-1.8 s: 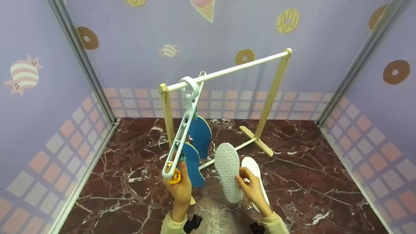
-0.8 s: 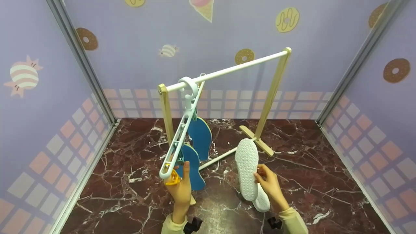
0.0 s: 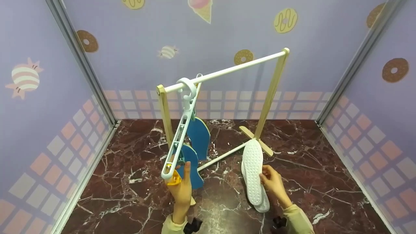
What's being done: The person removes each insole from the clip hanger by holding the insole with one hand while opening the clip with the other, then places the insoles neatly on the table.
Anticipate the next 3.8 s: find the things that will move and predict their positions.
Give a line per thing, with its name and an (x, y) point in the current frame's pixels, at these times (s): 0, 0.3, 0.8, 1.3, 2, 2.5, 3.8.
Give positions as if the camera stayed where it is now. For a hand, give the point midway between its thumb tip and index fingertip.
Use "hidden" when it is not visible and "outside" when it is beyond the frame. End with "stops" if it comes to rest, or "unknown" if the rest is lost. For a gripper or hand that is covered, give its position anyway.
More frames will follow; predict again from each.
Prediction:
white insole: (254, 171) (255, 174) (257, 177) (255, 180) (255, 182) stops
left hand: (180, 158) (180, 158) (180, 159) (179, 158) (181, 156) (179, 154) (157, 137)

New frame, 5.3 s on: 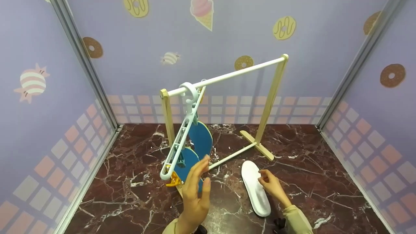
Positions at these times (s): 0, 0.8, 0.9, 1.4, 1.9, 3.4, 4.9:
blue insole: (187, 164) (187, 164) (187, 164) (187, 164) (187, 164) (199, 172) (200, 174)
left hand: (206, 167) (192, 147) (191, 146) (184, 143) (183, 141) (182, 133) (187, 130)
right hand: (256, 173) (243, 173) (241, 173) (226, 172) (213, 170) (201, 170) (205, 173)

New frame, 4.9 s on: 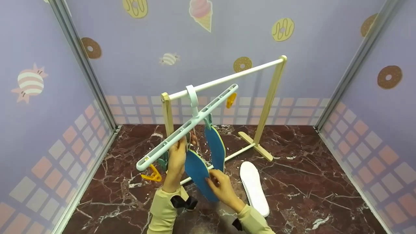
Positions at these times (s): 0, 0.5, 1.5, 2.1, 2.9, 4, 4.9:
blue insole: (200, 175) (200, 175) (201, 176) (203, 181) (205, 181) (210, 179) (223, 176)
left hand: (186, 131) (186, 131) (185, 131) (184, 130) (186, 130) (184, 130) (189, 140)
right hand: (204, 174) (205, 173) (205, 175) (208, 179) (211, 179) (217, 179) (229, 178)

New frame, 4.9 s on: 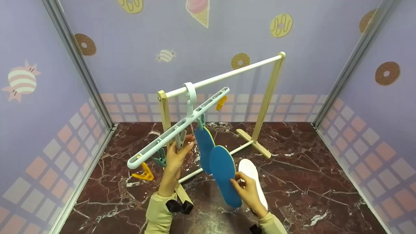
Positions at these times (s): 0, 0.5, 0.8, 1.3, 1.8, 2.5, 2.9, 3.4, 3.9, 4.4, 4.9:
blue insole: (224, 176) (232, 174) (238, 173) (245, 170) (254, 169) (269, 172) (275, 178) (277, 180) (279, 181) (277, 183) (276, 186)
right hand: (228, 176) (238, 175) (243, 174) (250, 171) (258, 168) (272, 166) (279, 169) (282, 171) (282, 171) (280, 173) (280, 177)

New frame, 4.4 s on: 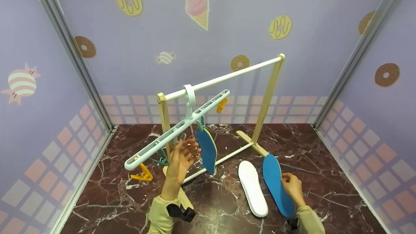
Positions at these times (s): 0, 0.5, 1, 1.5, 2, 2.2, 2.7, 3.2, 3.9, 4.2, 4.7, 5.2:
left hand: (185, 139) (184, 139) (185, 138) (187, 130) (187, 126) (189, 125) (189, 122) (191, 122) (190, 120) (191, 120) (191, 117) (194, 116)
right hand: (280, 175) (281, 179) (282, 181) (283, 181) (282, 181) (281, 181) (272, 176) (259, 174) (243, 167) (237, 166) (225, 163) (219, 155)

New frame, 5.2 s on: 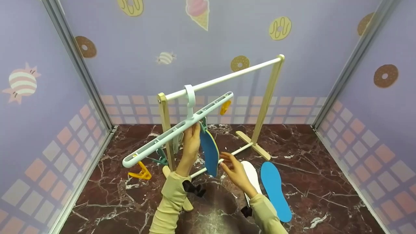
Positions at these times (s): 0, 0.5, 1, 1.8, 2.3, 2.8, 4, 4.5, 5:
blue insole: (211, 153) (211, 153) (211, 154) (212, 156) (212, 158) (213, 158) (217, 160) (221, 162) (229, 163)
right hand: (218, 155) (214, 151) (213, 151) (214, 153) (215, 154) (217, 155) (222, 158) (226, 159) (235, 160)

